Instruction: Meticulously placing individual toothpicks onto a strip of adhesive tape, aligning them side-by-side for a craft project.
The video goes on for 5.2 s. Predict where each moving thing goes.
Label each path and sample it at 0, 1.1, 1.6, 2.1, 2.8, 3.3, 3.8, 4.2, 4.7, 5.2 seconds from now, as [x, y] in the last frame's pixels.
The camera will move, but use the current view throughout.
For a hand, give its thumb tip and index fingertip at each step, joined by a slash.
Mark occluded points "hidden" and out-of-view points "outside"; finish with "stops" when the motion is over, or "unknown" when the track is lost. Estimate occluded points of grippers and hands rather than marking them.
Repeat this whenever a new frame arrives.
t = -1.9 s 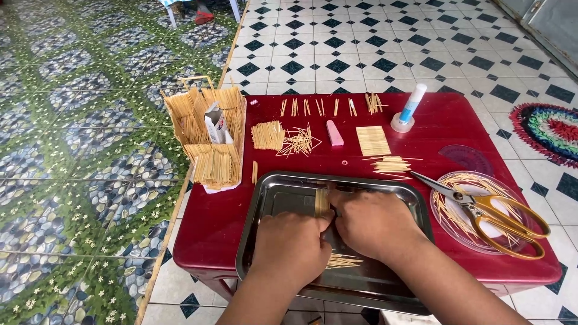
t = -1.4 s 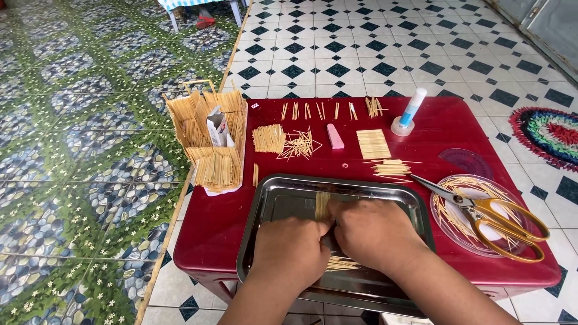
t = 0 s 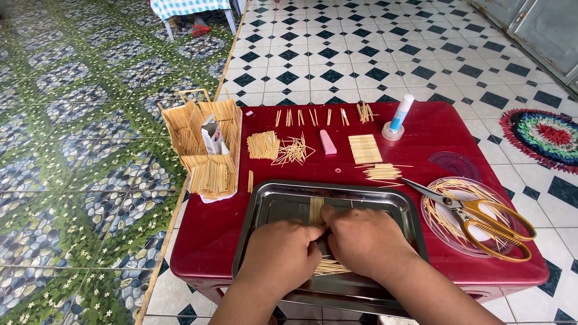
wooden toothpick: hidden hidden hidden hidden hidden [317, 257] [319, 220] [322, 207] [334, 222] [332, 230]
left hand: [313, 246]/[319, 246] [309, 240]/[327, 221] [302, 234]/[310, 233] [308, 283]/[305, 256] [306, 267]/[303, 270] [304, 260]/[300, 267] [309, 230]/[311, 239] [318, 225]/[323, 224] [337, 232]/[340, 237] [337, 230]/[340, 235]
right hand: [339, 232]/[333, 229] [390, 218]/[375, 198] [375, 225]/[362, 214] [350, 257]/[345, 252] [349, 254]/[343, 248] [345, 251]/[331, 242] [345, 263]/[318, 253] [351, 240]/[335, 233] [335, 256]/[332, 198] [334, 260]/[333, 208]

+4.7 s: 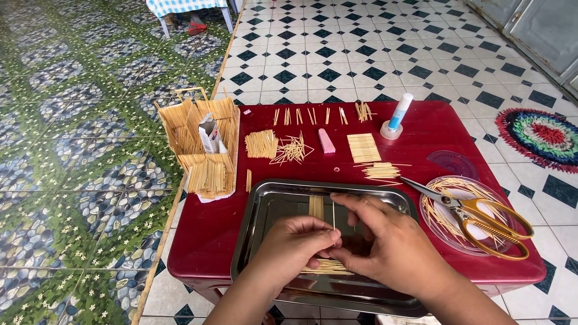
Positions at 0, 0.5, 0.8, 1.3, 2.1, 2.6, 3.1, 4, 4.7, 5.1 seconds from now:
wooden toothpick: [334, 221] [333, 229] [333, 229] [332, 229] [333, 232] [333, 230] [333, 230] [317, 220] stops
left hand: [337, 231]/[340, 236] [337, 229]/[340, 234] [336, 228]/[340, 234] [334, 229]/[336, 236] [335, 232]/[338, 237] [342, 232]/[339, 236] [339, 233]/[338, 237] [321, 221]/[322, 229] [323, 232]/[329, 236] [325, 224]/[327, 232]
right hand: [335, 256]/[332, 197] [334, 259]/[333, 207] [333, 259]/[333, 206] [337, 256]/[333, 207] [333, 261]/[331, 209] [331, 259]/[332, 206] [331, 258]/[332, 206] [348, 249]/[334, 238] [350, 245]/[315, 215] [349, 244]/[336, 236]

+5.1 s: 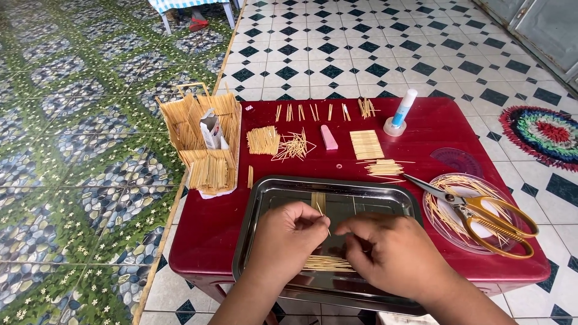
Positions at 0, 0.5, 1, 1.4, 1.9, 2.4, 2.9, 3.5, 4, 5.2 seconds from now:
wooden toothpick: [322, 217] [340, 225] [344, 221] [344, 221] [356, 210] [332, 206] [330, 207] [329, 209] [328, 210] hidden
left hand: [327, 220]/[330, 229] [337, 233]/[336, 232] [334, 227]/[333, 232] [336, 226]/[335, 232] [305, 208]/[308, 208] [310, 213]/[311, 210] [324, 222]/[329, 205] [329, 222]/[329, 200] [320, 225]/[323, 199] [320, 227]/[325, 203]
right hand: [351, 241]/[338, 233] [346, 223]/[342, 228] [357, 216]/[354, 220] [353, 220]/[353, 225] [360, 197]/[358, 199] [337, 211]/[342, 219] [337, 215]/[341, 215] [338, 215]/[339, 213] [334, 216]/[343, 223] [330, 225]/[330, 218]

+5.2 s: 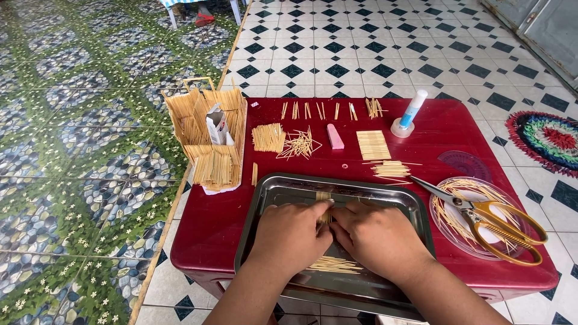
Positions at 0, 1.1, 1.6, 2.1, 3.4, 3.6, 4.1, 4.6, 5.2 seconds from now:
left hand: [324, 227]/[329, 202] [321, 229]/[324, 203] [320, 229]/[326, 205] [320, 229]/[326, 207] [322, 242]/[320, 242] [322, 248]/[319, 245] [318, 248]/[318, 256] [320, 251]/[321, 252] [317, 250]/[318, 256]
right hand: [335, 225]/[335, 218] [340, 228]/[328, 214] [346, 225]/[336, 203] [335, 216]/[332, 199] [344, 219]/[329, 203] [345, 220]/[331, 209] [344, 235]/[337, 224] [339, 219]/[328, 190] [345, 234]/[342, 230]

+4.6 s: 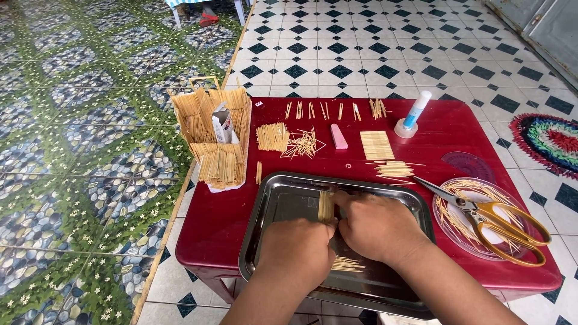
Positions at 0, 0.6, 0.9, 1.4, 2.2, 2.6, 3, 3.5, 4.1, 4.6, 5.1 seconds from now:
left hand: [323, 249]/[324, 250] [320, 248]/[321, 254] [320, 248]/[321, 253] [322, 246]/[321, 253] [321, 246]/[330, 241] [321, 243]/[339, 228] [322, 244]/[327, 250] [322, 244]/[330, 244] [321, 243]/[322, 250] [319, 257]/[314, 251] [322, 262]/[318, 264]
right hand: [342, 218]/[331, 189] [348, 233]/[345, 229] [347, 230]/[341, 221] [346, 222]/[342, 217] [348, 230]/[342, 221] [350, 229]/[341, 218] [348, 233]/[346, 230] [349, 226]/[342, 216] [348, 226]/[340, 210] [399, 217]/[383, 194] [389, 226]/[369, 204]

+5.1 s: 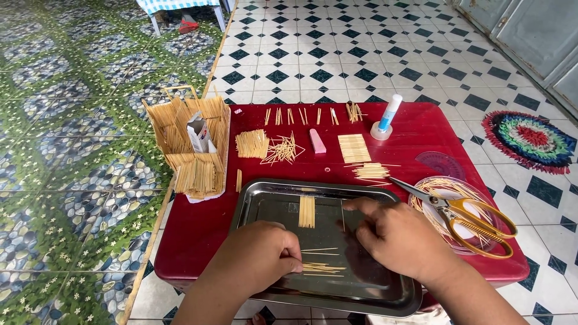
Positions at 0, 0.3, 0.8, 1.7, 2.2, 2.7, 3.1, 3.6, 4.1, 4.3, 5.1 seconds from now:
wooden toothpick: hidden hidden [315, 239] [319, 220] [323, 209] [311, 207] [319, 215] [329, 226] [325, 223] [324, 222] [324, 215]
left hand: [301, 267]/[297, 269] [298, 265]/[294, 268] [301, 243]/[299, 248] [319, 229]/[322, 233] [320, 223]/[323, 225] [309, 221]/[308, 227] [309, 224]/[311, 229] [324, 229]/[327, 237] [313, 224]/[314, 233] [313, 221]/[316, 230] [311, 217]/[318, 223]
right hand: [364, 228]/[345, 207] [345, 242]/[326, 228] [334, 244]/[326, 231] [339, 236]/[314, 201] [349, 250]/[338, 245] [340, 242]/[325, 228] [335, 256]/[313, 257] [333, 235]/[326, 221] [337, 226]/[339, 227] [337, 222]/[339, 227] [339, 216]/[336, 221]

